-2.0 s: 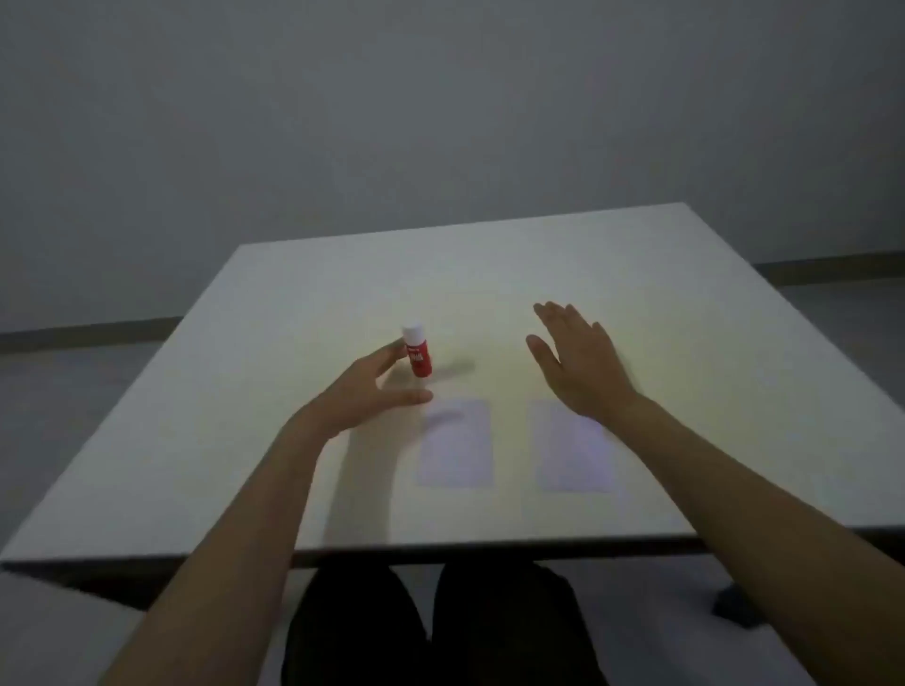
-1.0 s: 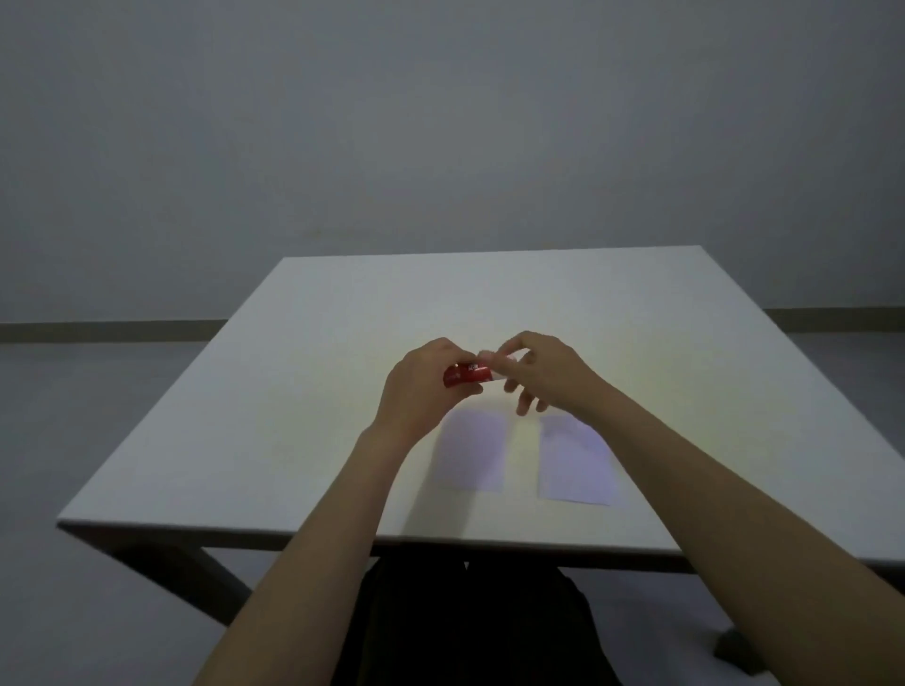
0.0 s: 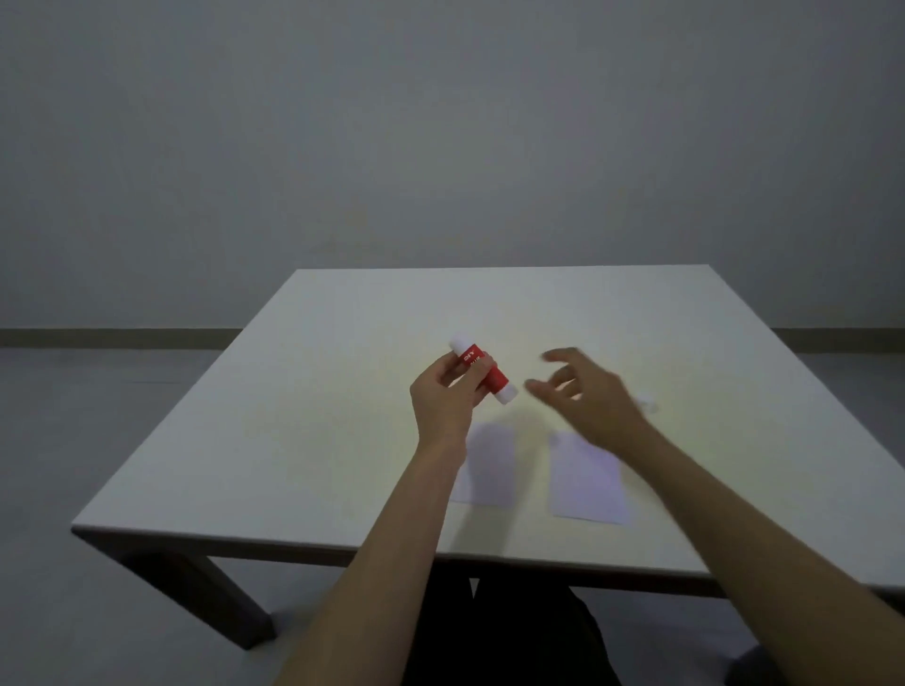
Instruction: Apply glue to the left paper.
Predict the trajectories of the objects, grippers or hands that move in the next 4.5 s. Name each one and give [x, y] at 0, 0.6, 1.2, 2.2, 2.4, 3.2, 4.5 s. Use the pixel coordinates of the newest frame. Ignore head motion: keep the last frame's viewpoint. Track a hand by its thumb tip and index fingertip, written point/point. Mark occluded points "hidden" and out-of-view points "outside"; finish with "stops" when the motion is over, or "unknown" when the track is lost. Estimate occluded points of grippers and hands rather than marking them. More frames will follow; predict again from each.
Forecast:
red glue stick: [485, 371] [512, 374] [508, 380] [489, 448] [511, 429] [530, 455] [531, 456]
left hand: [487, 361]/[483, 355] [513, 355]/[500, 358] [508, 368]/[500, 367] [459, 496]/[463, 423] stops
right hand: [528, 384]/[543, 364] [542, 365]/[526, 405] [531, 372]/[504, 409] [482, 446]/[479, 436] [508, 428]/[508, 422] [522, 463]/[517, 454] [527, 462]/[520, 454]

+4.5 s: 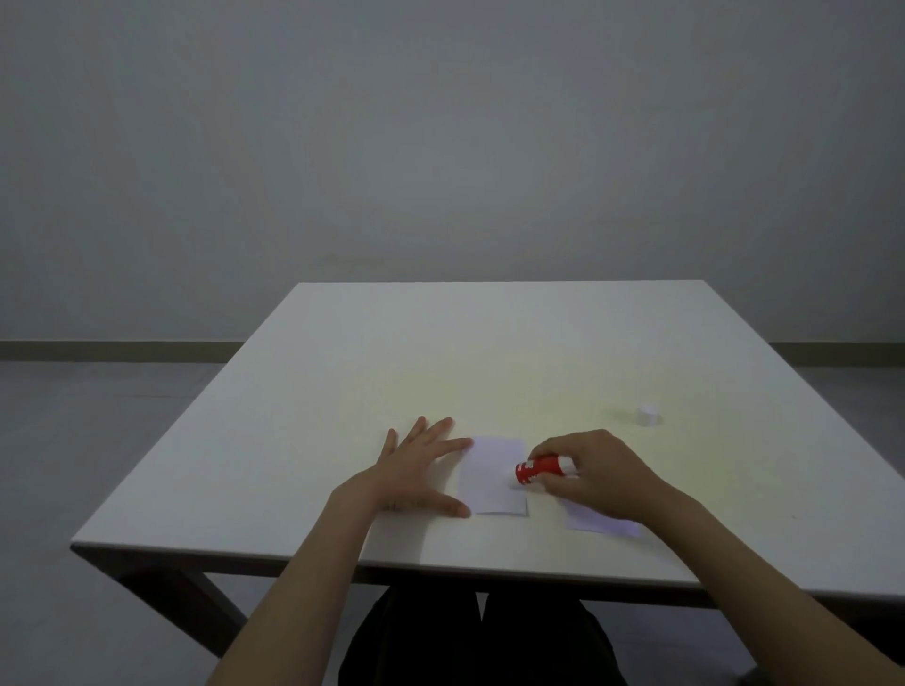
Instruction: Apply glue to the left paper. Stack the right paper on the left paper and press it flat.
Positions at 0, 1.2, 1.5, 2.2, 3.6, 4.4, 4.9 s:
red glue stick: [542, 468] [502, 404] [492, 382] [428, 384] [423, 389] stops
pale purple paper sheet: [493, 475] [493, 475] [493, 475] [493, 475] [526, 407] [595, 467] [600, 478]
left hand: [468, 511]/[469, 435] [502, 393]/[521, 381] [501, 370]/[505, 362] [436, 385]/[433, 382] [490, 427]/[502, 433] [564, 446]/[565, 453] [569, 472]/[565, 476]
right hand: [537, 475]/[529, 467] [521, 410]/[487, 450] [521, 408]/[485, 426] [559, 483]/[556, 465] [590, 422]/[583, 427] [627, 467]/[627, 471] [631, 480]/[634, 490]

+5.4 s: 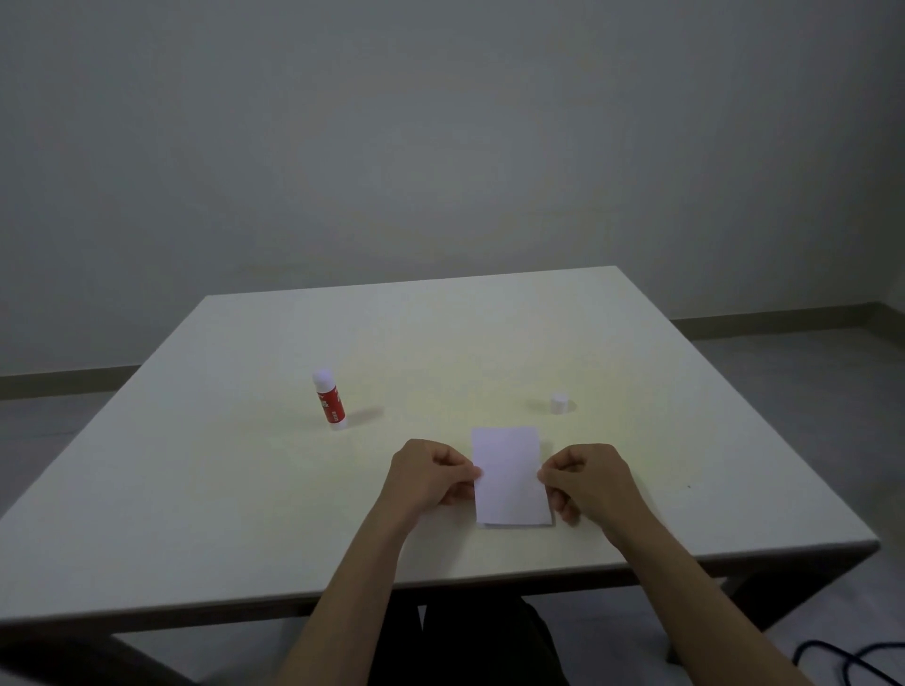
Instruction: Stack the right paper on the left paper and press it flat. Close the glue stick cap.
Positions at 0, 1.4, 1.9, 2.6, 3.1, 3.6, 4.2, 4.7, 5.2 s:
red glue stick: [330, 402] [330, 402] [330, 402] [330, 402] [330, 402] [330, 402] [330, 402] [407, 400] [423, 403]
pale purple paper sheet: [511, 475] [444, 481] [442, 483] [442, 489] stops
left hand: [480, 472]/[477, 477] [439, 516]/[432, 438] [441, 524]/[432, 437] [440, 528]/[431, 437] [440, 527]/[431, 437] [441, 528]/[429, 435] [338, 404]/[297, 386] [405, 387]/[420, 375] [433, 388]/[432, 384]
right hand: [544, 475]/[546, 484] [431, 517]/[431, 470] [427, 524]/[421, 460] [435, 545]/[445, 484] [413, 573]/[403, 484] [439, 484]/[445, 426] [459, 434]/[454, 408] [415, 422]/[398, 426] [409, 440]/[451, 432]

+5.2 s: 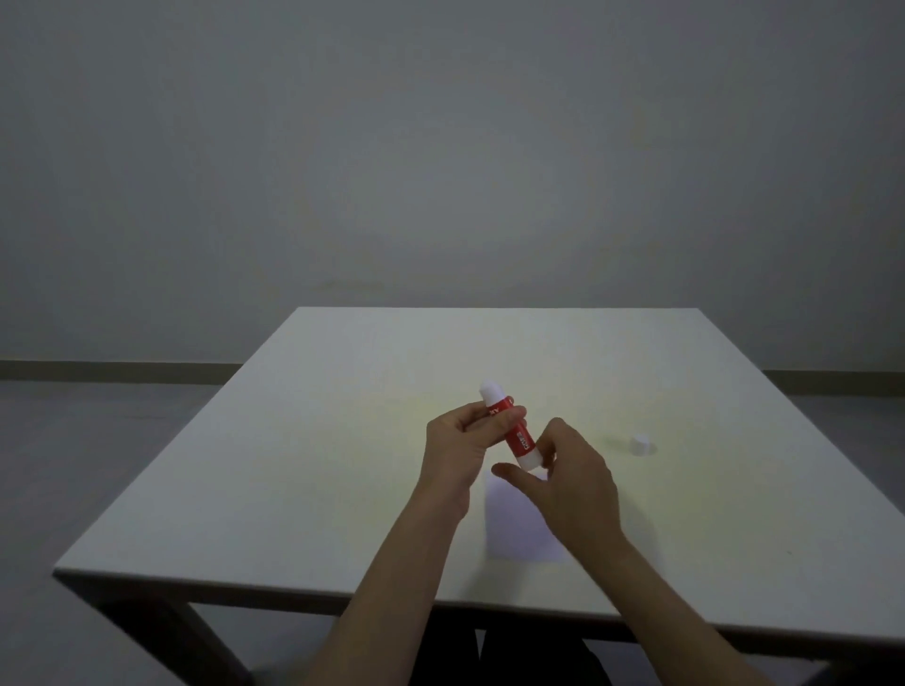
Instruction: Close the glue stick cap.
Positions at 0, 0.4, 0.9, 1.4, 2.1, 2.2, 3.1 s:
red glue stick: [512, 427] [508, 429] [473, 426] [489, 435] [504, 455] [504, 453] [444, 422]
white glue stick cap: [642, 444] [642, 444] [594, 432] [533, 417] [530, 446] [524, 438] [444, 405]
left hand: [526, 414]/[522, 409] [523, 415]/[516, 412] [493, 429]/[486, 402] [509, 438]/[506, 408] [534, 454]/[521, 427] [531, 455]/[518, 430] [456, 426]/[447, 422]
right hand: [494, 461]/[535, 459] [509, 455]/[523, 463] [632, 446]/[637, 402] [527, 428]/[533, 411] [517, 415]/[559, 446] [532, 415]/[566, 456] [540, 460]/[536, 485]

